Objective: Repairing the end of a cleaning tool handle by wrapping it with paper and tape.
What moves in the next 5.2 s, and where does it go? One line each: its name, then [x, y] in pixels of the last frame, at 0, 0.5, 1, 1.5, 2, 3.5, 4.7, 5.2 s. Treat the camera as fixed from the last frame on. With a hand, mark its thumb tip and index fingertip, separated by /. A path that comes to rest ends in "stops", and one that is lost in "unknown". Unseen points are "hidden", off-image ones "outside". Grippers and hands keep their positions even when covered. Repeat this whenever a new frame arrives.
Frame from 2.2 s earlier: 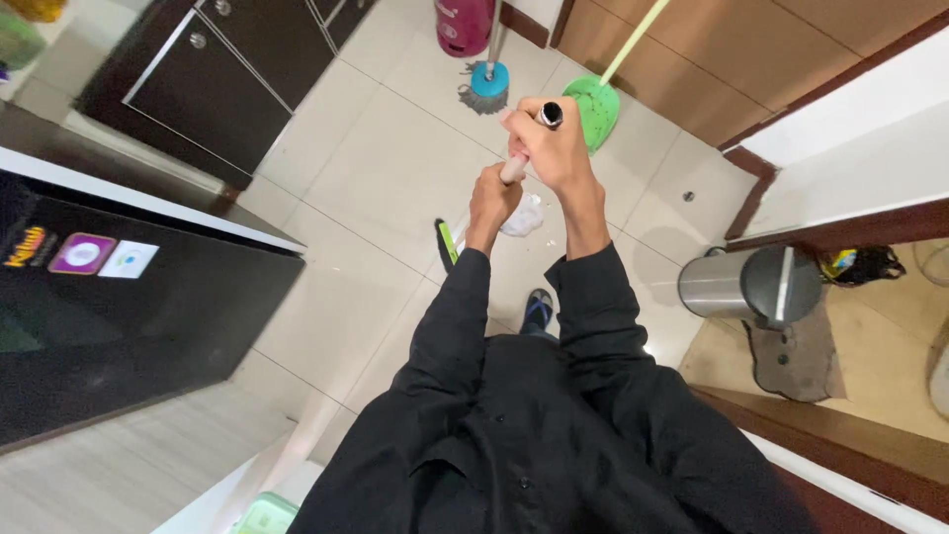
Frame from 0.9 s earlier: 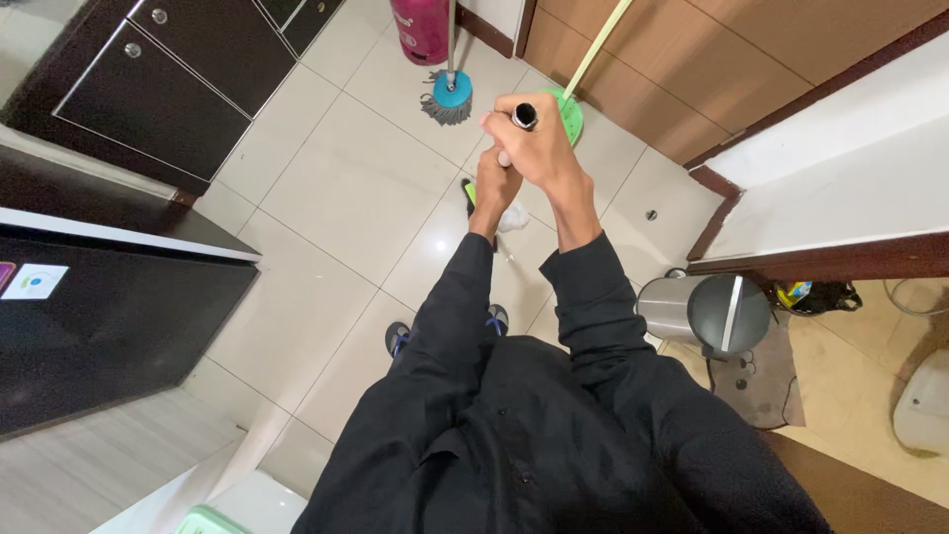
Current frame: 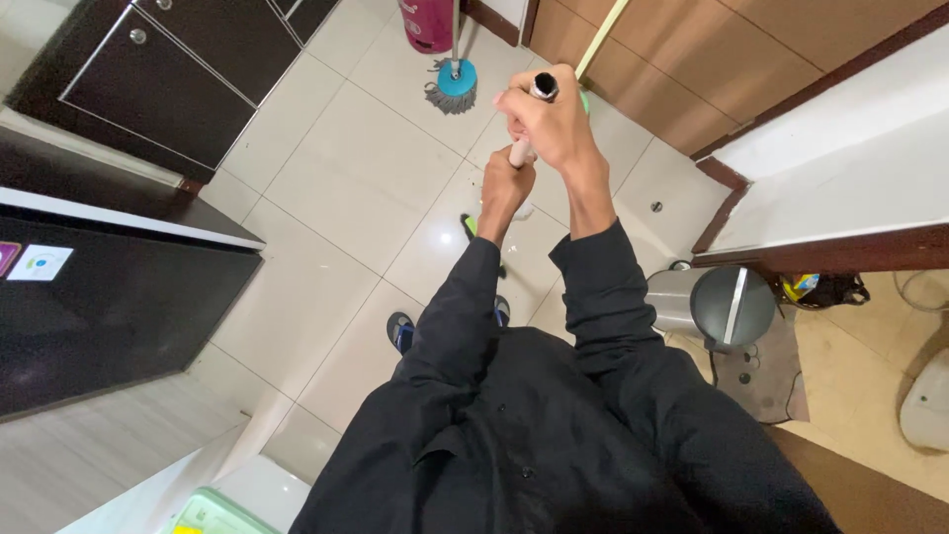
green broom with long pale handle: [517, 156] [526, 161] [513, 153] [479, 126] [496, 174] [554, 358] [557, 252] [555, 271]
left hand: [526, 161]/[529, 156] [546, 160]/[541, 160] [536, 159]/[532, 158] [508, 130]/[518, 113] [530, 153]/[533, 163] [602, 357]/[611, 349] [603, 253]/[601, 249] [601, 255]/[599, 261]
right hand: [503, 99]/[531, 124] [510, 121]/[530, 143] [497, 96]/[516, 124] [475, 125]/[483, 77] [480, 202]/[505, 175] [550, 345]/[560, 345] [549, 242]/[565, 247] [546, 269]/[552, 279]

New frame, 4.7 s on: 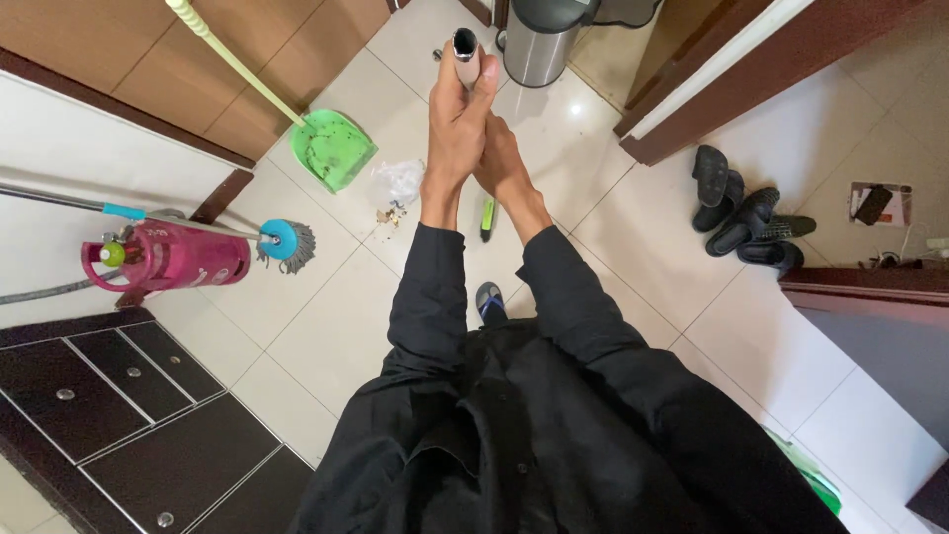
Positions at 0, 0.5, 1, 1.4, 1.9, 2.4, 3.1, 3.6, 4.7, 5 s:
green broom with long pale handle: [479, 126] [499, 131] [492, 134] [471, 127] [486, 88] [559, 24] [573, 14] outside outside outside
left hand: [492, 64]/[485, 68] [492, 68]/[498, 73] [501, 74]/[501, 80] [486, 67]/[481, 70] [511, 10]/[501, 14] outside outside outside outside outside
right hand: [464, 138]/[471, 120] [493, 144]/[505, 140] [489, 149]/[489, 132] [456, 137]/[464, 124] [460, 103]/[458, 81] [544, 46]/[539, 36] [554, 31]/[553, 29] [513, 10]/outside outside outside

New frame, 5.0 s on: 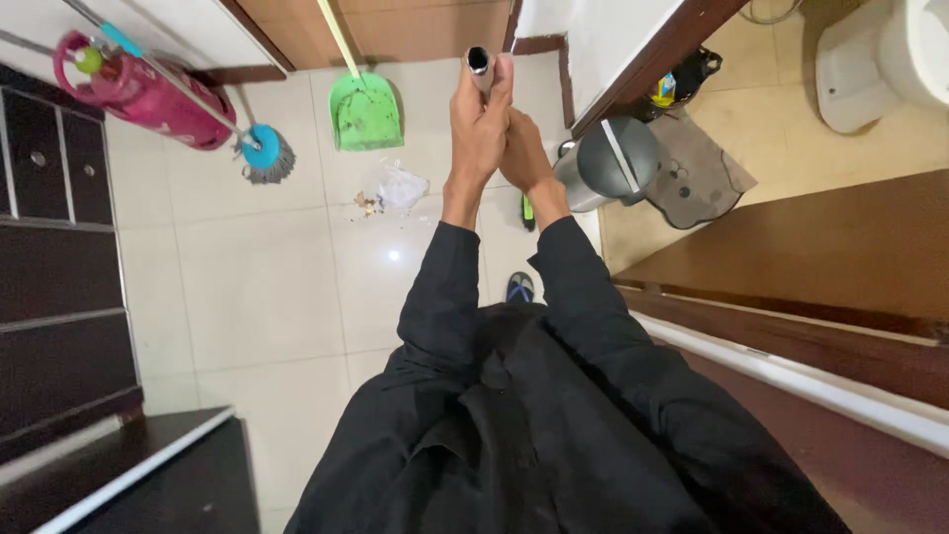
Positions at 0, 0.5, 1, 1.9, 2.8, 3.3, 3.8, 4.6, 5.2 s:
green broom with long pale handle: [500, 126] [515, 110] [470, 106] [500, 54] outside outside outside outside outside
left hand: [507, 66]/[509, 76] [527, 38]/[524, 61] [486, 25]/[479, 37] outside outside outside outside outside outside
right hand: [490, 124]/[488, 118] [499, 120]/[494, 105] [447, 128]/[445, 112] [492, 69]/[489, 60] outside outside [542, 11]/outside outside outside

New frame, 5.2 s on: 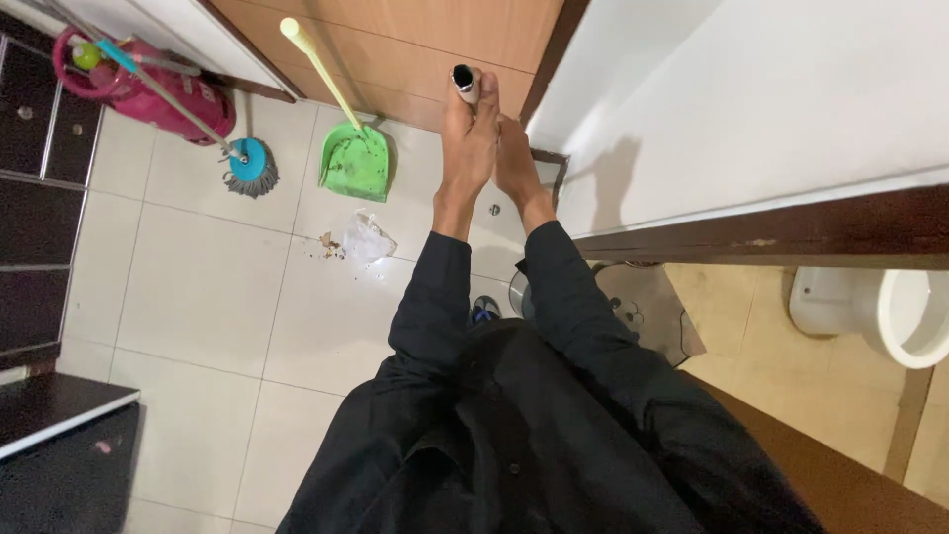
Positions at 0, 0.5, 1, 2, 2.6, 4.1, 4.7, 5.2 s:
green broom with long pale handle: [488, 131] [429, 159] [374, 189] [291, 214] [274, 226] [232, 228] [148, 221] [130, 214]
left hand: [488, 78]/[488, 92] [418, 112]/[417, 119] [339, 151]/[346, 161] [250, 183]/[252, 186] [218, 201]/[222, 204] [164, 198]/[175, 218] [53, 179]/[75, 202] [22, 170]/[45, 195]
right hand: [484, 129]/[483, 131] [425, 156]/[424, 148] [375, 190]/[367, 179] [297, 192]/[289, 170] [286, 218]/[298, 213] [275, 221]/[272, 215] [187, 210]/[190, 200] [196, 217]/[190, 206]

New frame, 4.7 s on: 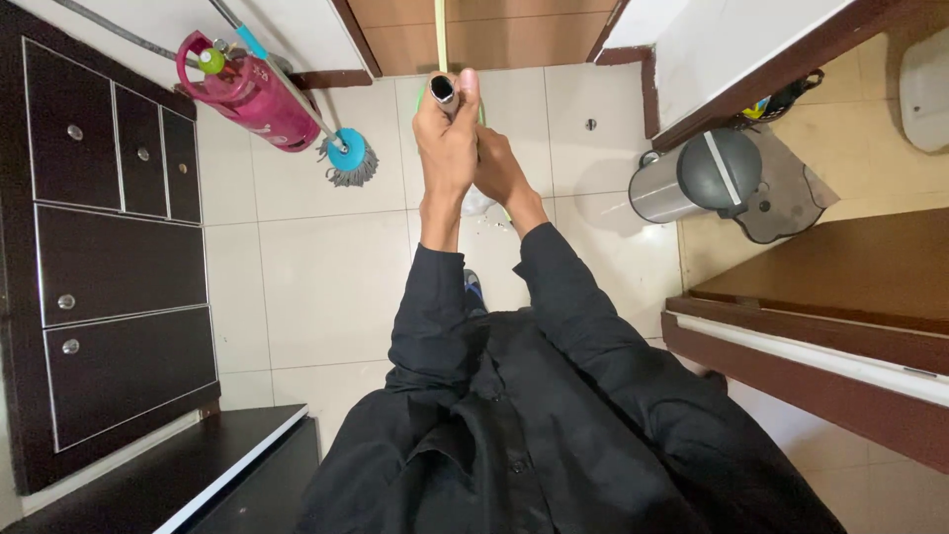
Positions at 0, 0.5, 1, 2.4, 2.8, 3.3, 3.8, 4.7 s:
green broom with long pale handle: [472, 145] [470, 133] [477, 140] [474, 107] [484, 99] [486, 76] [489, 113] [413, 174]
left hand: [471, 74]/[464, 110] [465, 59]/[462, 95] [482, 45]/[472, 88] [509, 19]/[471, 63] [526, 9]/[485, 57] [521, 27]/outside [475, 112]/[482, 60] [428, 181]/[423, 158]
right hand: [460, 149]/[460, 138] [480, 147]/[473, 138] [466, 150]/[477, 147] [446, 104]/[460, 82] [451, 105]/[462, 82] [458, 89]/[465, 57] [475, 96]/[481, 90] [364, 123]/[380, 126]

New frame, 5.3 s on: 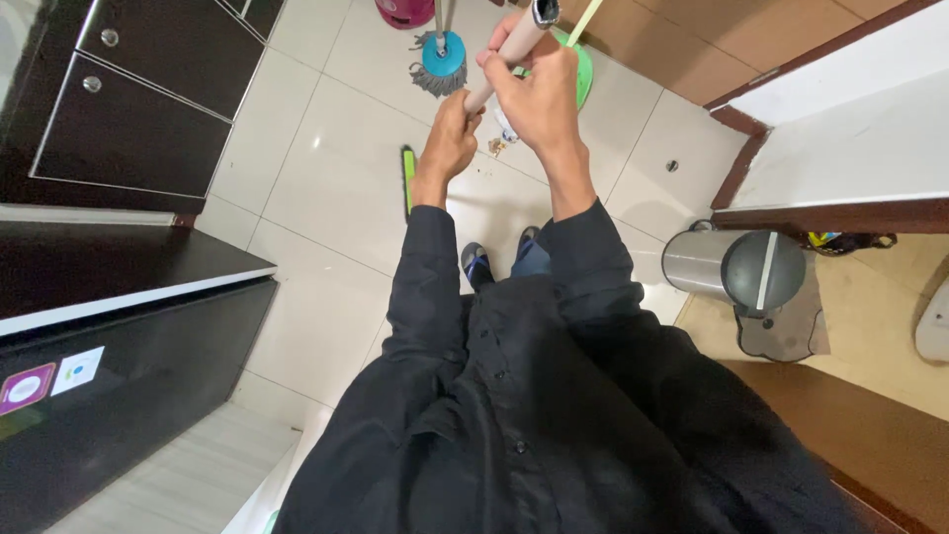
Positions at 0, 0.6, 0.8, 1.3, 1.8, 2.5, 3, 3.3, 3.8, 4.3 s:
green broom with long pale handle: [473, 104] [493, 92] [509, 94] [525, 84] [543, 88] [554, 84] [541, 90] [565, 79] [637, 45] [658, 33]
left hand: [476, 118]/[474, 104] [492, 110]/[493, 98] [514, 108]/[512, 96] [520, 101]/[521, 86] [531, 108]/[541, 95] [549, 98]/[550, 89] [539, 106]/[540, 88] [562, 96]/[553, 84] [626, 58]/[617, 53] [643, 40]/[635, 36]
right hand: [487, 55]/[497, 46] [507, 50]/[519, 43] [522, 47]/[530, 39] [550, 36]/[560, 29] [575, 48]/[585, 49] [584, 36]/[594, 35] [573, 36]/[584, 20] [596, 30]/[606, 8] outside outside

